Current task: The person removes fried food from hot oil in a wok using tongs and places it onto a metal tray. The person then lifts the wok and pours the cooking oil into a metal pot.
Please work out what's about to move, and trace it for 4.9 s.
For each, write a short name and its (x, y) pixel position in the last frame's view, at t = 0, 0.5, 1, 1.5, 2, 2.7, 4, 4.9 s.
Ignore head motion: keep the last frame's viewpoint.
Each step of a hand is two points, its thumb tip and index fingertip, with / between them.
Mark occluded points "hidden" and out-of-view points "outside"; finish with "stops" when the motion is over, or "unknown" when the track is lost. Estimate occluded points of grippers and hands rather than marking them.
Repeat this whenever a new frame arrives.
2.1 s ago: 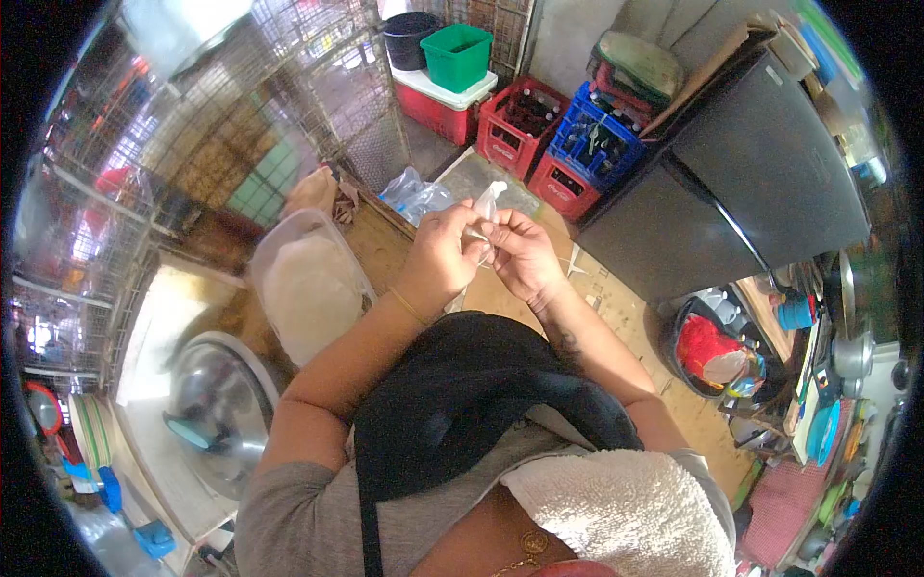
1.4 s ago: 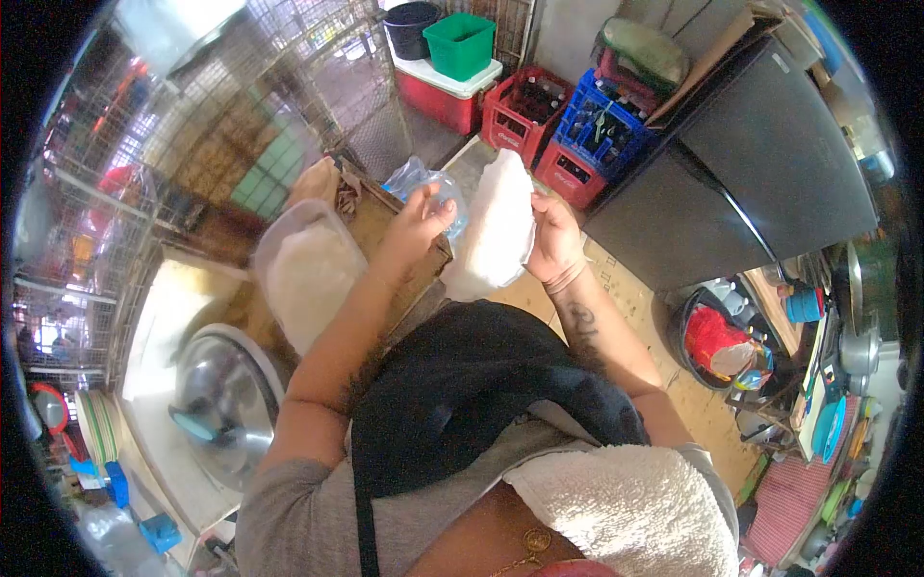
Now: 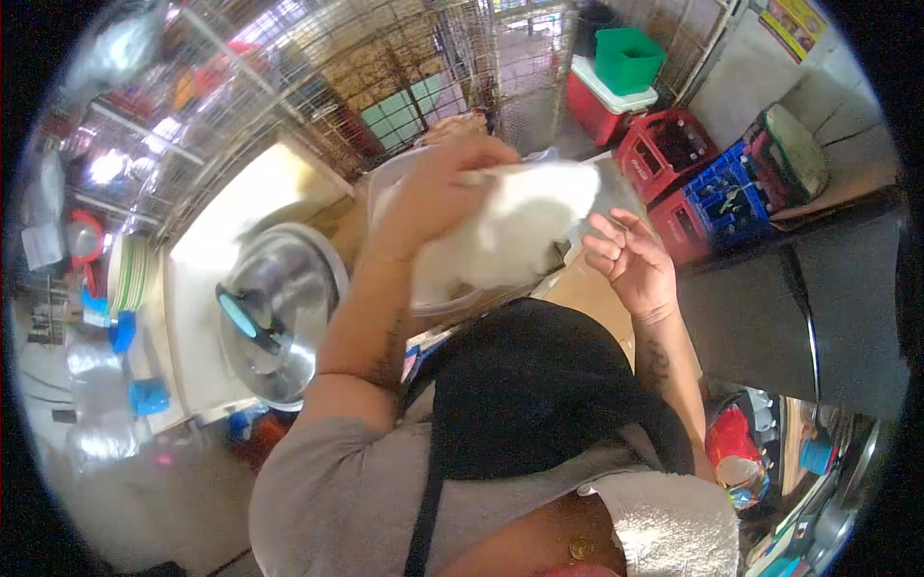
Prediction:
plastic bag of white powder: (508, 226) (442, 227) (438, 238) hidden hidden hidden hidden hidden
red-handled metal tongs: hidden hidden hidden hidden (838, 442) (838, 442) hidden (865, 466)
left hand: (499, 192)/(513, 163) (433, 176)/(429, 139) (431, 233)/(448, 215) (602, 224)/(611, 201) (747, 430)/(753, 416) (828, 472)/(819, 469) unknown
right hand: (632, 236)/(615, 212) (585, 270)/(584, 264) (579, 448)/(580, 449) (585, 456)/(585, 458) (664, 502)/(660, 503) (680, 545)/(674, 544) (726, 547)/(725, 546) (701, 564)/(699, 565)

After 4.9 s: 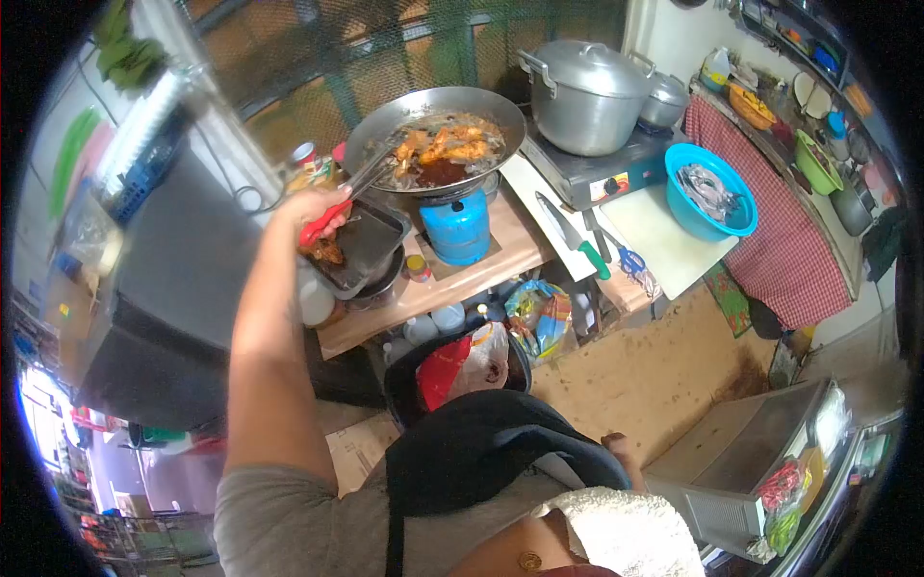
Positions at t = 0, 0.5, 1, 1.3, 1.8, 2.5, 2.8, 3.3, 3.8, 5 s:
red-handled metal tongs: (354, 188) (343, 197) (295, 234) (318, 262) (376, 179) (367, 170) (360, 187) (329, 193) (340, 262) (362, 161)
fried chicken piece: (409, 146) (388, 134) (335, 210) stops
fried chicken piece: hidden hidden (405, 143) (405, 143) (405, 143) (412, 131) (405, 142) (367, 124) (365, 226) (366, 226)
left hand: (351, 187)/(344, 210) (334, 197)/(342, 217) (300, 253)/(295, 269) (330, 287)/(314, 289) (368, 204)/(351, 196) (362, 188)/(351, 199) (353, 207)/(343, 224) (329, 212)/(327, 227) (346, 283)/(333, 297) (354, 178)/(345, 188)
right hand: (600, 445)/(603, 447) (596, 435)/(597, 437) (601, 441)/(603, 437) (604, 427)/(605, 425) (602, 439)/(604, 436) (602, 448)/(605, 445) (601, 421)/(598, 424) (598, 434)/(598, 430) (602, 415)/(601, 416) (607, 451)/(607, 451)

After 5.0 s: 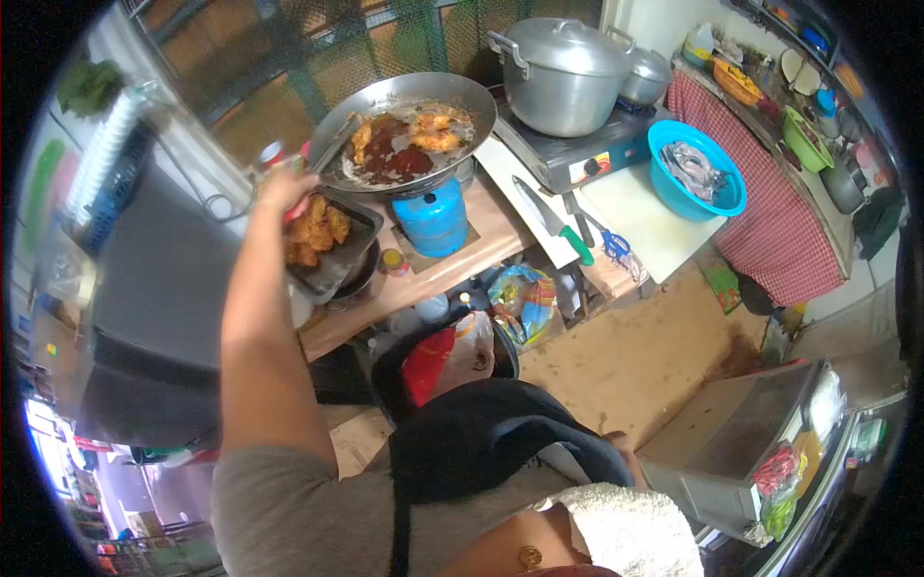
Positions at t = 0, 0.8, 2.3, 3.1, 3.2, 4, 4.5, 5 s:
red-handled metal tongs: (323, 162) (258, 224) (387, 150) (316, 198) (308, 200) (265, 263) (391, 152) (375, 133)
fried chicken piece: (361, 140) (277, 165) hidden (316, 253) stops
fried chicken piece: (436, 141) (436, 141) (438, 116) (372, 143) (362, 140) (290, 231) hidden hidden
left hand: (316, 181)/(308, 192) (262, 242)/(267, 255) (367, 175)/(353, 168) (302, 230)/(296, 241) (296, 232)/(292, 242) (254, 293)/(238, 287) (365, 165)/(355, 160) (369, 151)/(356, 162)
right hand: (597, 441)/(598, 440) (587, 400)/(586, 405) (602, 441)/(604, 442) (573, 413)/(578, 409) (573, 415)/(577, 411) (579, 436)/(582, 426) (587, 438)/(590, 439) (599, 466)/(600, 464)

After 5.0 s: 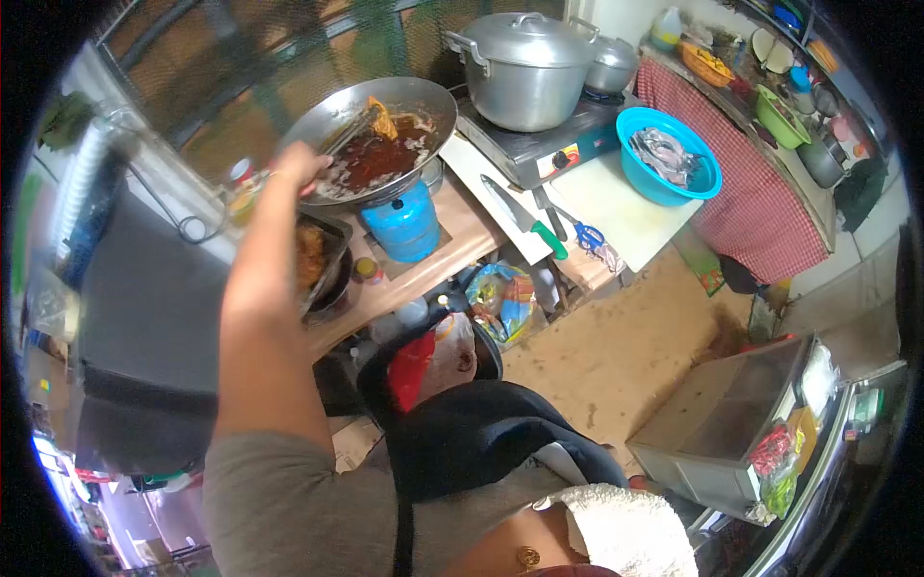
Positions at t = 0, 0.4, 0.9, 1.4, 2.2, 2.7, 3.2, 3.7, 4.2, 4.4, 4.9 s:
red-handled metal tongs: (335, 144) (281, 184) (260, 209) (214, 236) (242, 321) (304, 350) (555, 261) (603, 217) (611, 234) stops
rectangular metal tray: (321, 260) (321, 260) (321, 260) (292, 257) (287, 283) (381, 328) (589, 255) (618, 222) (614, 215) stops
fried chicken piece: hidden hidden hidden (241, 232) (240, 251) (318, 272) (598, 188) (635, 167) hidden hidden hidden
fried chicken piece: (309, 239) (309, 239) (309, 239) (309, 239) (308, 257) (414, 300) (617, 248) (640, 212) hidden hidden hidden
fried chicken piece: (287, 269) (287, 269) (287, 269) (287, 269) (293, 291) (400, 343) (612, 275) (647, 229) hidden hidden hidden
fried chicken piece: (383, 120) (332, 133) (307, 149) (245, 174) (274, 276) (400, 311) (584, 254) (607, 220) hidden hidden hidden
left hand: (330, 163)/(319, 175) (273, 203)/(270, 216) (253, 245)/(256, 250) (217, 271)/(218, 271) (244, 361)/(228, 341) (286, 398)/(275, 363) (521, 304)/(514, 268) (590, 250)/(575, 230) (615, 255)/(605, 251) (600, 259)/(590, 260) (340, 314)/(341, 320)
right hand: (591, 458)/(592, 456) (568, 393)/(572, 394) (378, 306)/(378, 308) (321, 273)/(323, 274) (322, 302)/(322, 295) (444, 373)/(441, 360) (619, 310)/(610, 304) (639, 269)/(633, 265) (636, 311)/(632, 307) (612, 342)/(614, 346) (553, 345)/(552, 346)

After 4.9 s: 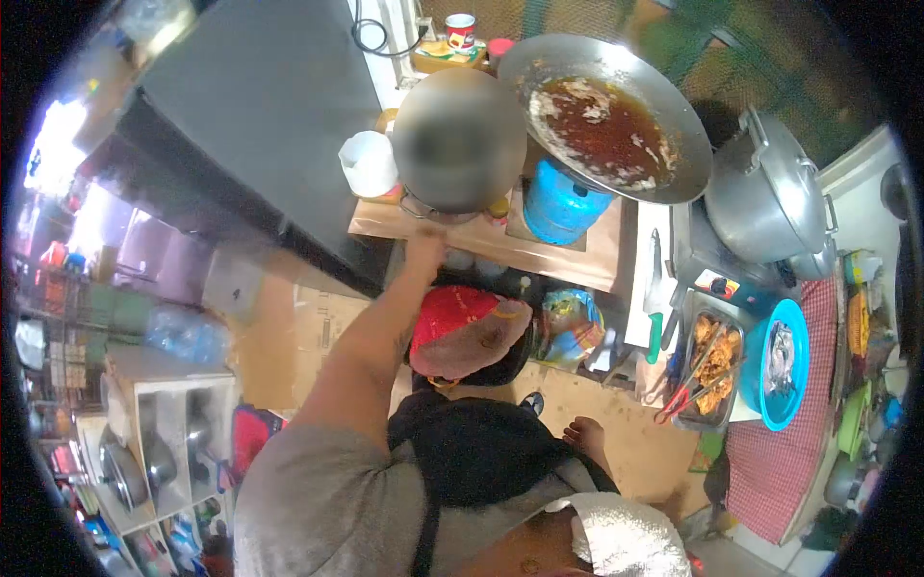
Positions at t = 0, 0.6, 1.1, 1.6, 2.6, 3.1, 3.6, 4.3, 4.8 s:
shallow pot with white-rimmed glass lid: (450, 153) (450, 152) (448, 178) (544, 263) (670, 312) stops
green-handled kitchen knife: (654, 296) (654, 296) (654, 296) (655, 290) (721, 369) (637, 338) (502, 293) (375, 195) (367, 205)
left hand: (445, 233)/(441, 236) (429, 190)/(421, 173) (412, 198)/(411, 196) (499, 289)/(495, 275) (643, 327)/(644, 316) (648, 368)/(644, 342) (515, 350)/(499, 328) (352, 192)/(354, 189) (425, 155)/(411, 144)
right hand: (578, 420)/(576, 418) (525, 458)/(527, 456) (630, 382)/(639, 378) (654, 346)/(666, 338) (683, 420)/(692, 414) (623, 405)/(631, 382) (498, 390)/(497, 373) (525, 389)/(533, 389) (567, 426)/(568, 428)

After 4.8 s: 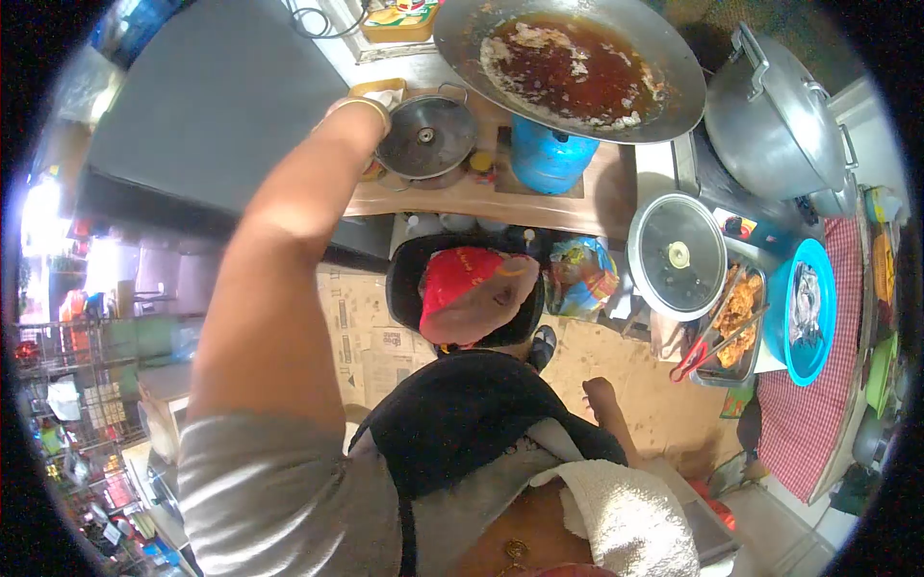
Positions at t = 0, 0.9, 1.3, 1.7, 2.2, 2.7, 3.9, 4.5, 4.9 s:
green-handled kitchen knife: (337, 191) (330, 207) (339, 203) (325, 238) (328, 259) (372, 213) (653, 130) hidden hidden
small steel-rimmed glass lid: (426, 136) (426, 136) (425, 128) (402, 109) (359, 104) (363, 99) hidden hidden hidden
left hand: (380, 131)/(366, 123) (299, 243)/(303, 216) (302, 243)/(306, 216) (306, 294)/(299, 266) (326, 310)/(315, 285) (365, 262)/(355, 242) (622, 195)/(618, 185) (627, 205)/(627, 196) (560, 293)/(563, 288)
right hand: (583, 385)/(584, 388) (456, 204)/(458, 198) (442, 155)/(439, 151) (423, 122)/(423, 120) (379, 107)/(378, 108) (525, 305)/(528, 305) (635, 412)/(633, 411) (695, 378)/(692, 365) (569, 441)/(568, 444)

